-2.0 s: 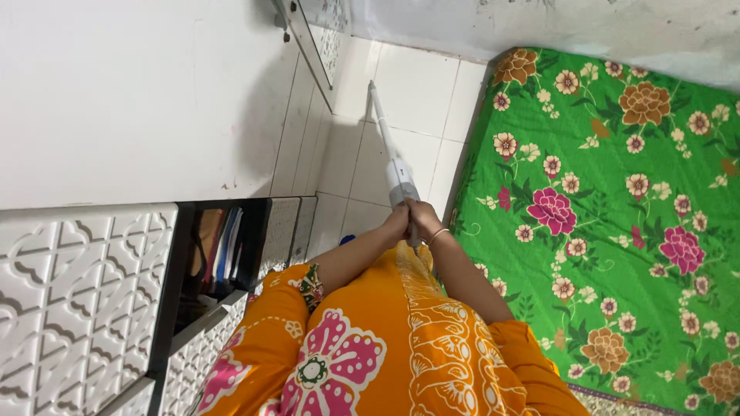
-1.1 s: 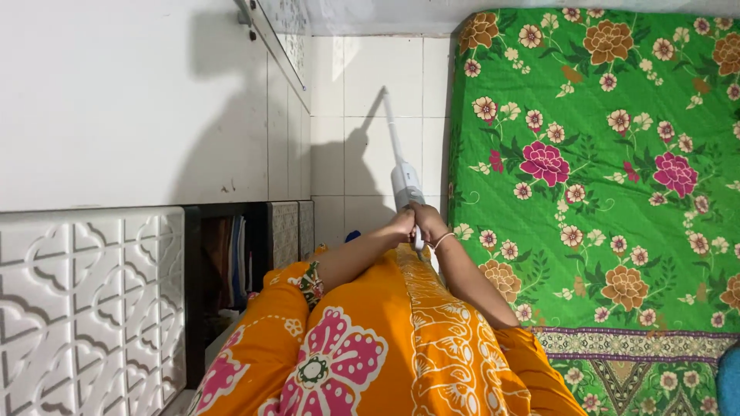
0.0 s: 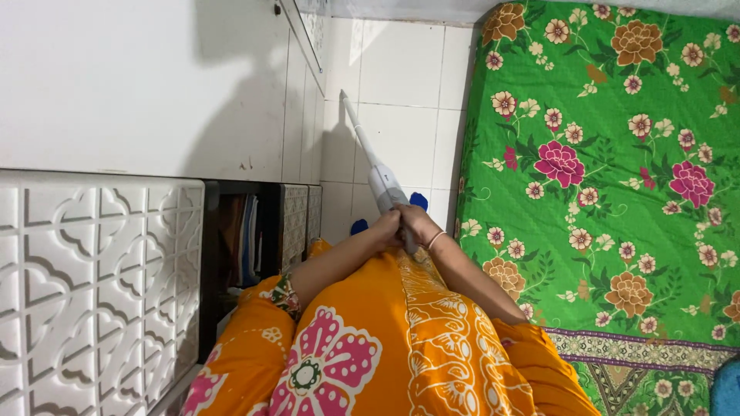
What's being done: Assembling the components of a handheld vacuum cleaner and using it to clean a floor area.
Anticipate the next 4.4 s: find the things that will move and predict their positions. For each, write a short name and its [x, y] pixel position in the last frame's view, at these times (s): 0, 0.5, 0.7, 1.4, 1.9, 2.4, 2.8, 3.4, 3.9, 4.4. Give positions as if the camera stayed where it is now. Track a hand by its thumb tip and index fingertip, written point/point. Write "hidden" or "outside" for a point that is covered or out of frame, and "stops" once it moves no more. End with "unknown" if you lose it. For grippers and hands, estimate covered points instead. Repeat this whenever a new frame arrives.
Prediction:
white and grey stick vacuum cleaner: [382, 178] [442, 194] [437, 194] [372, 173] [416, 164] [456, 145] [466, 127] [471, 131] [462, 181] [433, 194]
left hand: [401, 212]/[408, 218] [447, 229]/[447, 243] [445, 232]/[446, 244] [389, 200]/[398, 204] [425, 196]/[431, 208] [462, 173]/[468, 181] [471, 158]/[473, 163] [476, 163]/[472, 167] [460, 213]/[462, 218] [438, 227]/[441, 241]
right hand: [395, 201]/[389, 214] [445, 220]/[437, 234] [443, 220]/[437, 235] [383, 195]/[385, 203] [420, 190]/[415, 203] [460, 168]/[452, 179] [472, 151]/[463, 163] [474, 158]/[466, 167] [462, 208]/[451, 215] [439, 222]/[429, 234]

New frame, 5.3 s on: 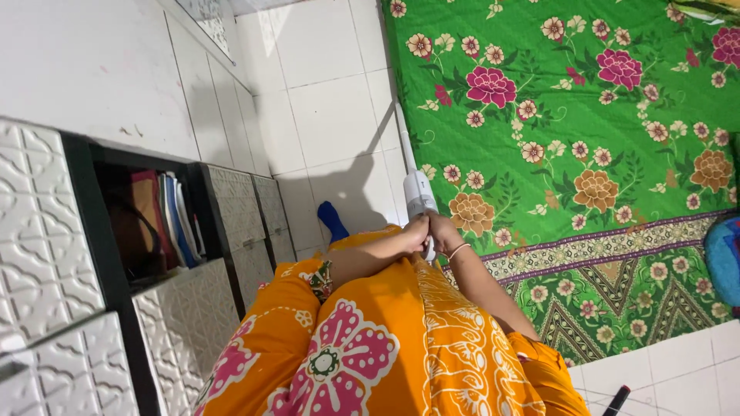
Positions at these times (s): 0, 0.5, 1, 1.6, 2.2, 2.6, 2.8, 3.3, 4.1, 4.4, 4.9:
white and grey stick vacuum cleaner: [416, 184] [426, 207] [425, 204] [376, 174] [355, 162] [399, 158] [398, 158] [358, 164] [353, 178] [367, 184] [358, 199]
left hand: [427, 213]/[432, 228] [444, 234]/[450, 245] [439, 234]/[445, 243] [393, 201]/[400, 206] [373, 190]/[382, 199] [407, 189]/[412, 191] [406, 189]/[411, 190] [376, 192]/[384, 195] [370, 206]/[379, 209] [382, 210]/[392, 217] [381, 222]/[391, 226]
right hand: [428, 208]/[422, 221] [442, 228]/[436, 244] [436, 227]/[428, 240] [390, 195]/[385, 209] [370, 183]/[367, 196] [406, 180]/[401, 190] [404, 181]/[400, 188] [374, 182]/[373, 193] [368, 199]/[369, 212] [381, 203]/[382, 213] [376, 217]/[378, 233]

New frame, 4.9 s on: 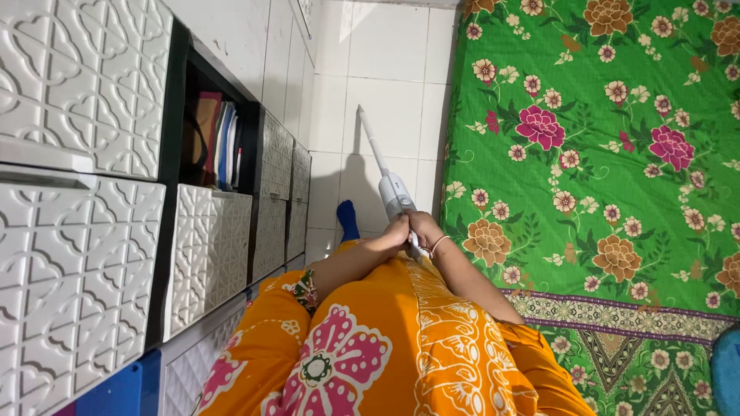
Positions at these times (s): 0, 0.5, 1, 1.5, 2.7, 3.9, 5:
white and grey stick vacuum cleaner: [391, 186] [420, 193] [384, 176] [370, 153] [352, 116] [372, 166] [374, 219]
left hand: [406, 215]/[413, 221] [425, 220]/[429, 233] [395, 204]/[403, 211] [379, 179]/[387, 182] [366, 146]/[376, 155] [404, 187]/[407, 202] [415, 246]/[419, 251]
right hand: [403, 207]/[400, 223] [424, 213]/[417, 225] [394, 195]/[391, 211] [379, 174]/[377, 186] [364, 135]/[361, 148] [391, 183]/[394, 199] [398, 240]/[402, 253]

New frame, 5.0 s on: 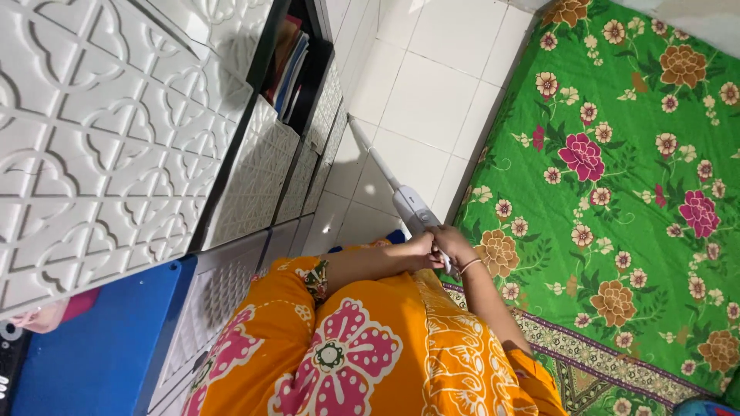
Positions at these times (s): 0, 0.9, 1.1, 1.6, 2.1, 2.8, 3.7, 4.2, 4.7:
white and grey stick vacuum cleaner: [407, 200] [398, 220] [395, 235] [407, 252] [422, 259] [429, 260] [437, 259] [419, 279] [423, 294]
left hand: [437, 238]/[440, 244] [416, 258]/[414, 271] [417, 279]/[416, 290] [409, 291]/[407, 305] [414, 291]/[414, 304] [427, 298]/[424, 312] [430, 292]/[428, 306] [417, 328]/[415, 338] [416, 337]/[413, 349]
right hand: [427, 227]/[426, 241] [408, 248]/[403, 261] [407, 267]/[400, 281] [406, 282]/[395, 287] [416, 289]/[405, 291] [427, 291]/[419, 295] [431, 288]/[422, 292] [417, 319]/[408, 325] [417, 329]/[407, 334]

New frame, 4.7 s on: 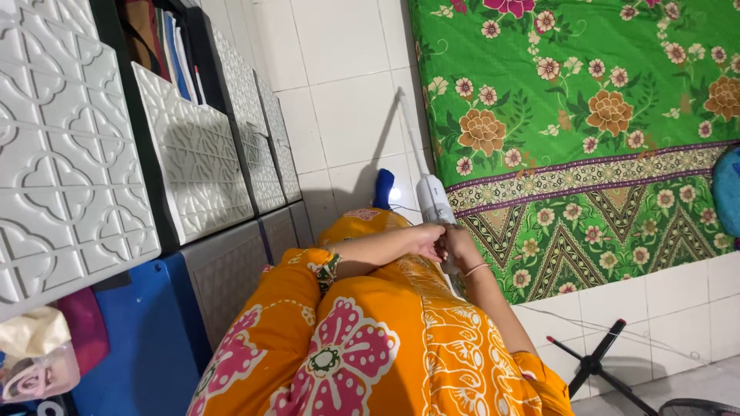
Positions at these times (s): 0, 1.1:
left hand: [448, 231]/[451, 243] [450, 246]/[454, 259]
right hand: [443, 221]/[438, 230] [448, 235]/[441, 247]

